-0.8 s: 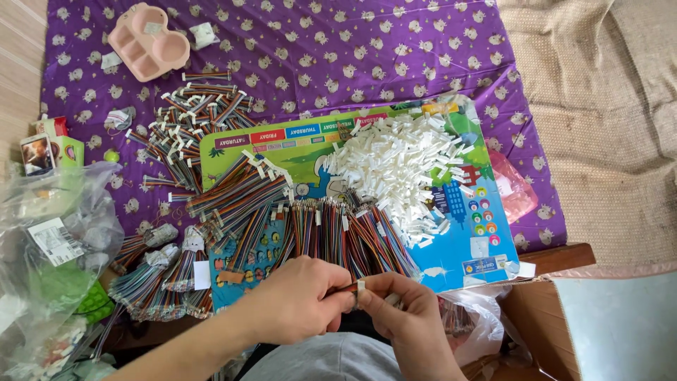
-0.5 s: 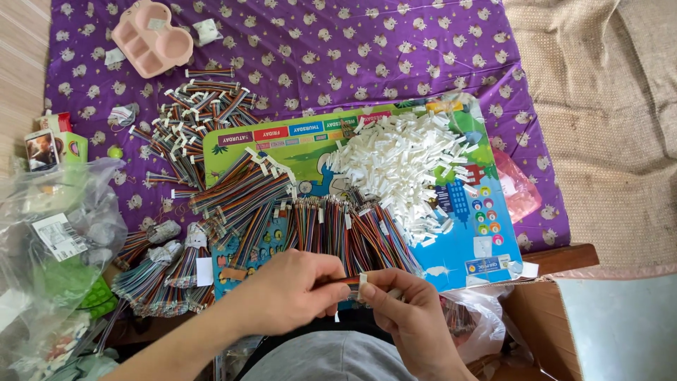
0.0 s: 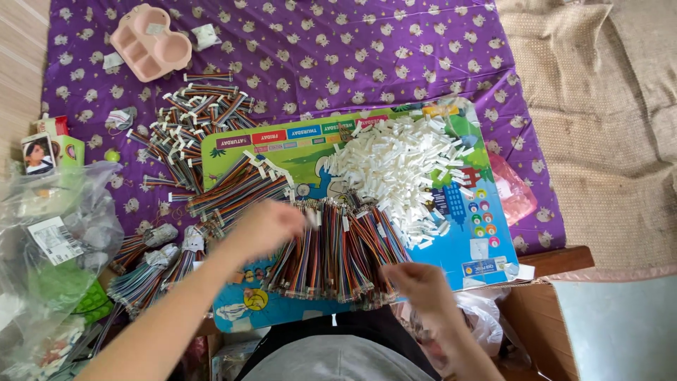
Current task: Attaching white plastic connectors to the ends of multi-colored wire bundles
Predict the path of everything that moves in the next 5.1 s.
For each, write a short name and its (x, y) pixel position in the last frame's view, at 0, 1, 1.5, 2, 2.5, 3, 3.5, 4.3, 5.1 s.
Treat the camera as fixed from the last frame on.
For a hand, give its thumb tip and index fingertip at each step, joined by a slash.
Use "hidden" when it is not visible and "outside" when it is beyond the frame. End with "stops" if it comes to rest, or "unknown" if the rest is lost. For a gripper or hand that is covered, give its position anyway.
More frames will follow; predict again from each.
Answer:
multi-colored wire bundle: hidden (387, 246) (362, 238) (341, 302) (346, 320) (335, 319) (326, 321) (317, 304) (315, 323)
handful of white plastic connectors: hidden hidden hidden hidden hidden hidden hidden (396, 290) (394, 311)
left hand: (298, 226)/(301, 238) (394, 274)/(408, 282) (383, 268)/(392, 263) (381, 252)/(383, 264) (382, 276)/(391, 284) (385, 280)/(394, 289) (379, 282)/(390, 293) (362, 268)/(369, 274) (365, 307)/(374, 311)
right hand: (386, 271)/(382, 274) (402, 283)/(397, 287) (373, 285)/(376, 298) (392, 256)/(383, 286) (368, 249)/(362, 258) (389, 249)/(370, 266) (378, 257)/(355, 262) (402, 262)/(374, 236) (376, 274)/(357, 269)

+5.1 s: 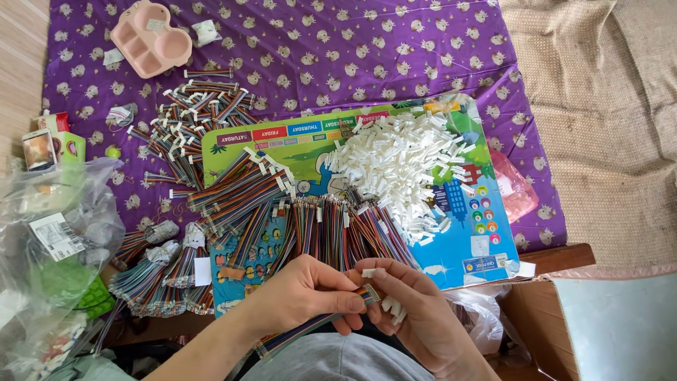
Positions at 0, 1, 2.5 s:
multi-colored wire bundle: (314, 320) (301, 321) (297, 325)
white plastic connector: (369, 273) (377, 309) (369, 304)
left hand: (364, 304)/(373, 308) (358, 322)/(351, 333) (356, 321)/(345, 336)
right hand: (376, 271)/(356, 266) (377, 308)/(371, 303) (373, 305)/(374, 305)

